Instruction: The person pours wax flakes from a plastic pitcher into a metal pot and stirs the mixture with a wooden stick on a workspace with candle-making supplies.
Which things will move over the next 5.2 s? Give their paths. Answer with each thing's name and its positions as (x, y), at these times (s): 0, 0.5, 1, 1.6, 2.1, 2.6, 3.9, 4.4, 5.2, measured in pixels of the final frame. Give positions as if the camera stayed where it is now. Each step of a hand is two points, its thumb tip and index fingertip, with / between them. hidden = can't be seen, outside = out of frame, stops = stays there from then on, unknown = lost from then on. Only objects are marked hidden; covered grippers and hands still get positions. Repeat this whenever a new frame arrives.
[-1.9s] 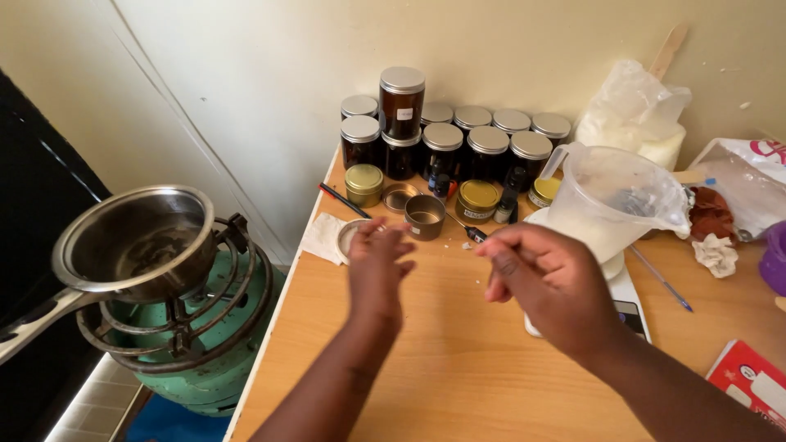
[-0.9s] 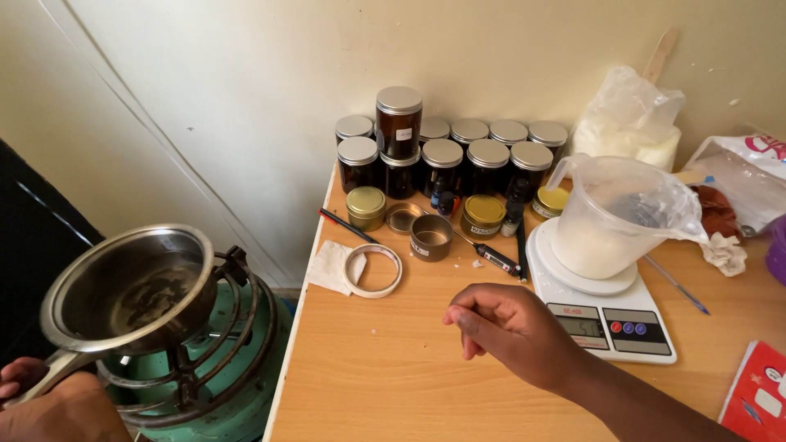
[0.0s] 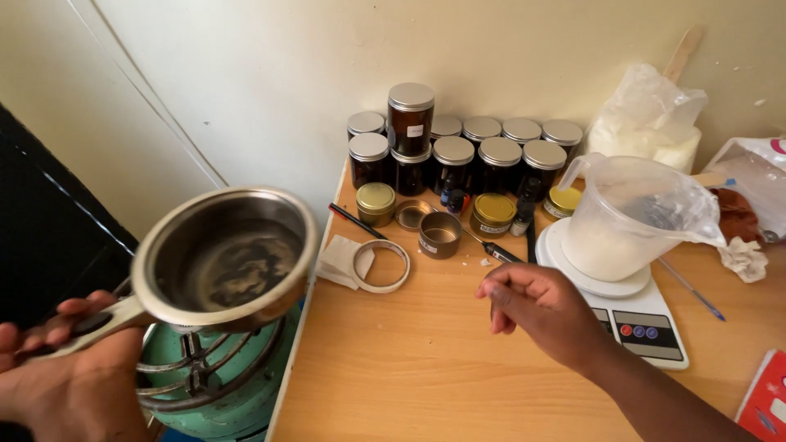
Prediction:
steel saucepan with long handle: (226, 260) (433, 286) (506, 335) stops
clear plastic pitcher of wax flakes: (631, 219) (631, 219) (622, 217) (624, 216) (599, 201) (525, 305) (501, 303) (497, 302) (504, 300)
wide flat wooden stirring stick: hidden hidden hidden hidden hidden hidden outside outside (731, 209)
left hand: (5, 327)/(30, 349) (247, 280)/(253, 303) (334, 293)/(332, 318) (336, 289)/(335, 307) (374, 354)/(382, 361) (468, 268)/(440, 238) (442, 270)/(431, 290) stops
right hand: (490, 290)/(480, 299) (731, 157)/(720, 152) (704, 196)/(701, 198) (695, 205)/(689, 208) (686, 186)/(667, 170) (555, 253)/(526, 239) unknown

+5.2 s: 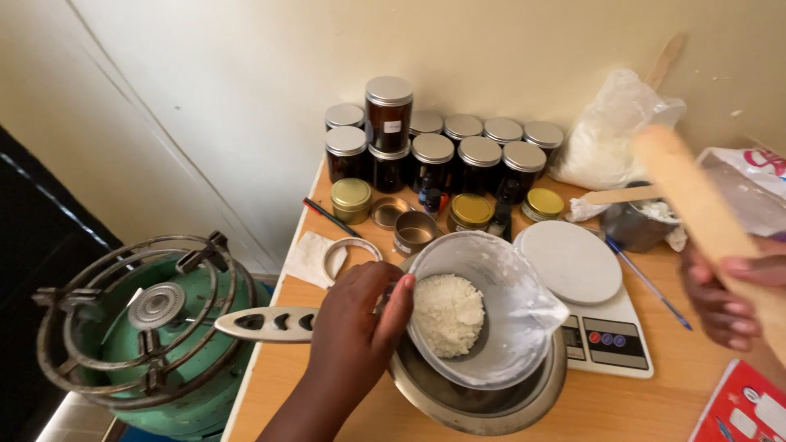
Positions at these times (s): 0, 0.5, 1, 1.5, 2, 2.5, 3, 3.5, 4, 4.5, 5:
clear plastic pitcher of wax flakes: (479, 312) (482, 317) (482, 313) (478, 315) (477, 325) (466, 329) (468, 329) (463, 324) (464, 327) (463, 323) (464, 321)
wide flat wooden stirring stick: (712, 227) (546, 270) (569, 290) (548, 307) (451, 324) (476, 320) (495, 306) (472, 306) (490, 280) (483, 307) (476, 304)
left hand: (411, 281)/(403, 300) (414, 286)/(411, 301) (413, 285)/(408, 303) (411, 286)/(406, 301) (420, 294)/(418, 273) (420, 274)/(424, 277) (424, 266)/(417, 291) (425, 271)/(392, 309) (428, 276)/(408, 314) (423, 272)/(402, 314) (423, 273)/(404, 309)
right hand: (724, 206)/(699, 266) (593, 299)/(556, 274) (615, 269)/(588, 235) (604, 237)/(580, 251) (451, 320)/(468, 326) (490, 307)/(507, 318) (513, 295)/(494, 289) (471, 306)/(459, 298) (486, 265)/(464, 272) (480, 294)/(458, 313) (477, 291)/(451, 302)

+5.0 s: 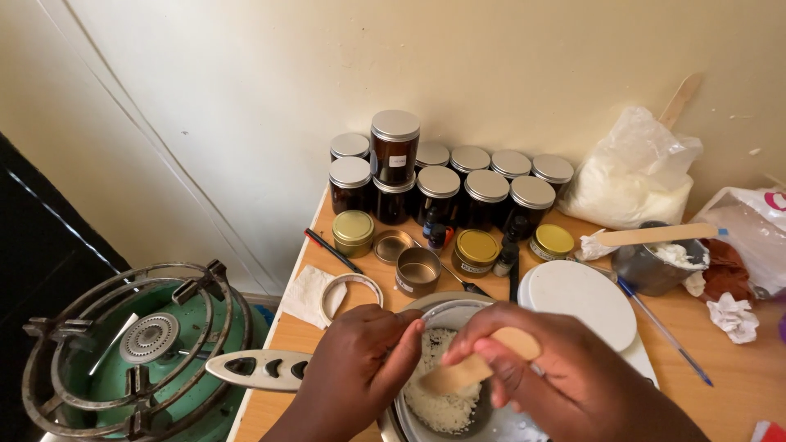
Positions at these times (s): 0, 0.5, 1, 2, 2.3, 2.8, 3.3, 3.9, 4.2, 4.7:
wide flat wooden stirring stick: (479, 363) (485, 328) (489, 392) (498, 343) (500, 342) (469, 358) (489, 340) (477, 377) (494, 366) (479, 372)
right hand: (480, 356)/(452, 364) (487, 337)/(457, 330) (485, 381)/(466, 398) (487, 353)/(462, 344) (492, 347)/(459, 350) (457, 361)/(459, 374) (478, 349)/(457, 353) (473, 373)/(453, 373) (489, 374)/(464, 370) (472, 369)/(454, 382)

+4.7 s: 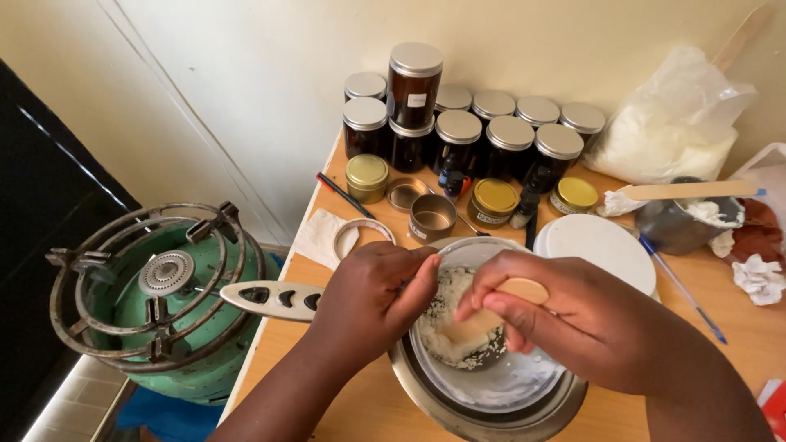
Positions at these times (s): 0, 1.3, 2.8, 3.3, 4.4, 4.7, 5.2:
wide flat wooden stirring stick: (494, 311) (490, 293) (495, 273) (516, 287) (494, 317) (511, 307) (501, 300)
left hand: (438, 264)/(413, 299) (440, 268)/(424, 299) (443, 271)/(420, 300) (442, 270)/(424, 298) (441, 270)/(420, 301) (440, 267)/(414, 302) (433, 255)/(396, 297)
right hand: (489, 304)/(469, 317) (477, 298)/(451, 292) (467, 288)/(488, 285) (514, 277)/(499, 265) (488, 313)/(467, 322) (499, 308)/(492, 322) (487, 305)/(467, 310)

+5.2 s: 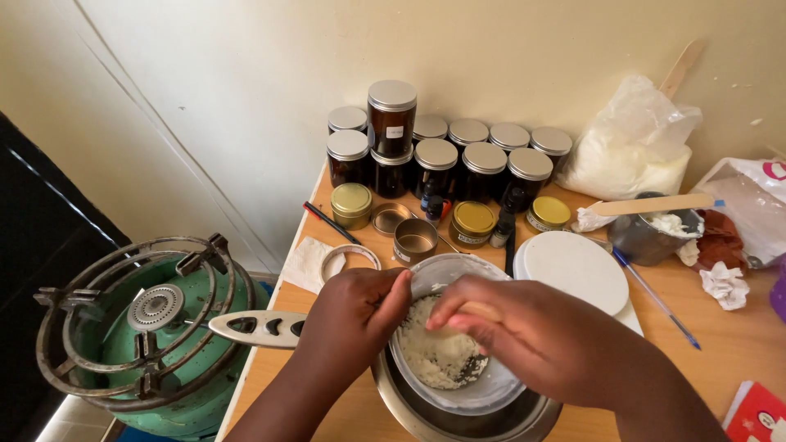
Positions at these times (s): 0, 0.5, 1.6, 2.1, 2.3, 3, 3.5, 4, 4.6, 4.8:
wide flat wooden stirring stick: (473, 316) (448, 300) (464, 305) (460, 301) (462, 310) (469, 306) (447, 317) (465, 319) (487, 328) (481, 352)
left hand: (410, 277)/(378, 318) (410, 275)/(394, 317) (412, 276)/(376, 317) (413, 279)/(380, 319) (412, 278)/(380, 320) (413, 279)/(378, 319) (414, 282)/(395, 320) (414, 279)/(383, 320) (409, 278)/(376, 318) (413, 279)/(376, 320)
right hand: (460, 321)/(443, 327) (434, 305)/(424, 311) (454, 315)/(464, 325) (448, 298)/(438, 315) (459, 294)/(440, 315) (450, 312)/(454, 323) (440, 307)/(435, 321) (457, 310)/(439, 320) (482, 333)/(472, 349) (491, 338)/(461, 361)

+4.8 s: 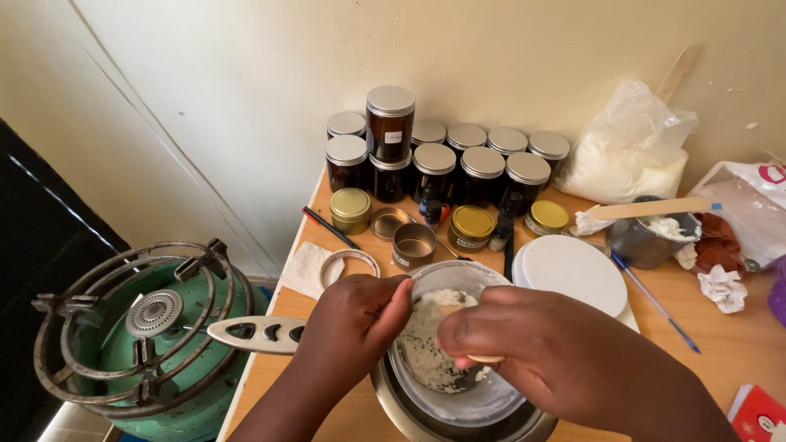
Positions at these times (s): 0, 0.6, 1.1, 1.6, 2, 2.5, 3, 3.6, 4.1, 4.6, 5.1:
wide flat wooden stirring stick: (481, 359) (448, 314) (454, 325) (476, 326) (482, 326) (468, 301) (482, 300) (458, 338) (498, 328) (473, 318) (472, 326)
right hand: (491, 344)/(461, 367) (433, 322)/(424, 327) (448, 305)/(438, 323) (458, 320)/(468, 339) (465, 331)/(453, 334) (461, 318)/(475, 310) (449, 310)/(465, 315) (441, 348)/(440, 339) (485, 333)/(474, 327) (449, 320)/(448, 314) (450, 333)/(455, 333)

